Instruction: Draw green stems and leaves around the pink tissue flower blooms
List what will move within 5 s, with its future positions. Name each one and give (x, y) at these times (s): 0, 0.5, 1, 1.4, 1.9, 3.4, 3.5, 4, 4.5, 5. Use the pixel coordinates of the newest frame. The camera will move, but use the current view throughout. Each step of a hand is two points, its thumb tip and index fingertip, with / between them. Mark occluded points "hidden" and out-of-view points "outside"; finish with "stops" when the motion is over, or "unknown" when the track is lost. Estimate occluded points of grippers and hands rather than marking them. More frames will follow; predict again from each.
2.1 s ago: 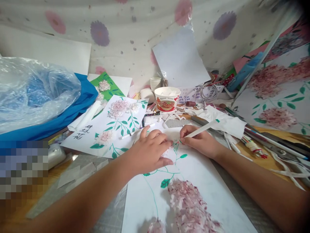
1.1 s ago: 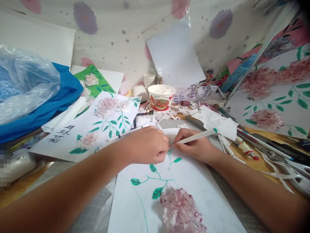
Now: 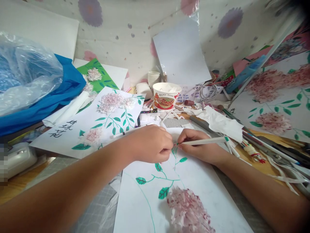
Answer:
white marker with green tip: (203, 141) (204, 140) (205, 141) (205, 142) (205, 140) (206, 140) (207, 139) (207, 140) (207, 139) (219, 133)
left hand: (167, 150)/(160, 154) (166, 150)/(160, 155) (166, 150)/(161, 154) (167, 151)/(161, 155) (167, 151)/(162, 155) (167, 151)/(162, 155) (167, 150)/(162, 155) (167, 151)/(162, 155) (168, 151)/(163, 156) (172, 142)/(171, 147)
right hand: (180, 147)/(182, 149) (182, 147)/(183, 148) (181, 149)/(184, 150) (182, 147)/(183, 149) (181, 147)/(183, 148) (181, 146)/(184, 150) (180, 146)/(184, 149) (181, 146)/(185, 150) (181, 147)/(184, 150) (187, 138)/(191, 141)

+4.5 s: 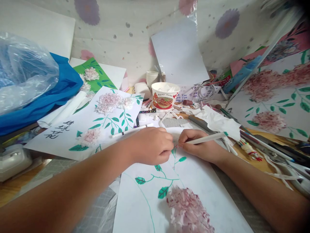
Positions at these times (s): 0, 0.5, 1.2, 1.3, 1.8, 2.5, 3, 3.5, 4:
white marker with green tip: (206, 138) (218, 133) (213, 132) stops
left hand: (167, 151)/(162, 156) (171, 141)/(171, 147) (167, 147)/(171, 146) (168, 146)/(174, 144) (159, 144)/(163, 148) outside/(218, 210) outside outside (139, 126)/(141, 123)
right hand: (180, 147)/(184, 150) (186, 138)/(190, 141) (185, 140)/(188, 143) stops

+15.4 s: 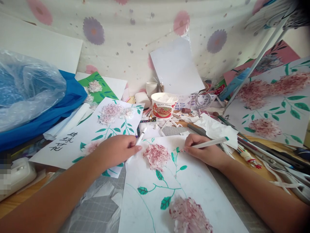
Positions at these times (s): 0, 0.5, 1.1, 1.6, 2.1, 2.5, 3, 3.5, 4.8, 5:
white marker with green tip: (208, 144) (208, 143) (174, 123) (173, 130) (173, 129) (174, 129) (174, 128) (174, 127) (184, 124) (180, 129)
white marker with black bands: (140, 138) (140, 139) (139, 141) (140, 138) (141, 138) (141, 138) (141, 137) (141, 138) (143, 133) (140, 124)
left hand: (139, 147)/(127, 151) (139, 147)/(127, 151) (139, 149)/(132, 148) (141, 150)/(148, 146) (142, 150)/(148, 145) (142, 150)/(148, 146) (142, 150)/(148, 145) (141, 149)/(148, 146) (136, 141)/(140, 133) (135, 133)/(136, 125)
right hand: (184, 147)/(191, 150) (184, 147)/(190, 149) (158, 133)/(160, 134) (155, 138)/(160, 139) (156, 137)/(160, 139) (157, 136)/(160, 139) (157, 136)/(161, 139) (157, 136)/(161, 139) (173, 120)/(171, 120) (178, 120)/(172, 112)

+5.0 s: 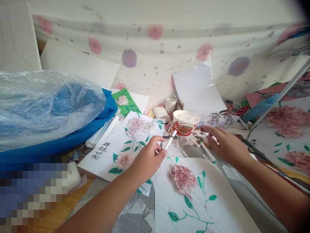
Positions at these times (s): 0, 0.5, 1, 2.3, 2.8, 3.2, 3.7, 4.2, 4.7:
white marker with black bands: (169, 142) (184, 149) (210, 176) (213, 160) (212, 165) (213, 166) (222, 167) (273, 148) (200, 150)
left hand: (165, 150)/(165, 142) (173, 152)/(169, 161) (183, 175)/(173, 171) (184, 170)/(176, 176) (185, 174)/(173, 179) (185, 169)/(171, 178) (198, 188)/(184, 158) (160, 145)/(154, 157) (170, 168)/(167, 170)
right hand: (204, 141)/(197, 132) (186, 136)/(180, 150) (197, 152)/(192, 173) (208, 162)/(205, 161) (200, 169)/(198, 168) (200, 167)/(193, 162) (215, 162)/(209, 182) (291, 136)/(244, 141) (187, 154)/(190, 154)

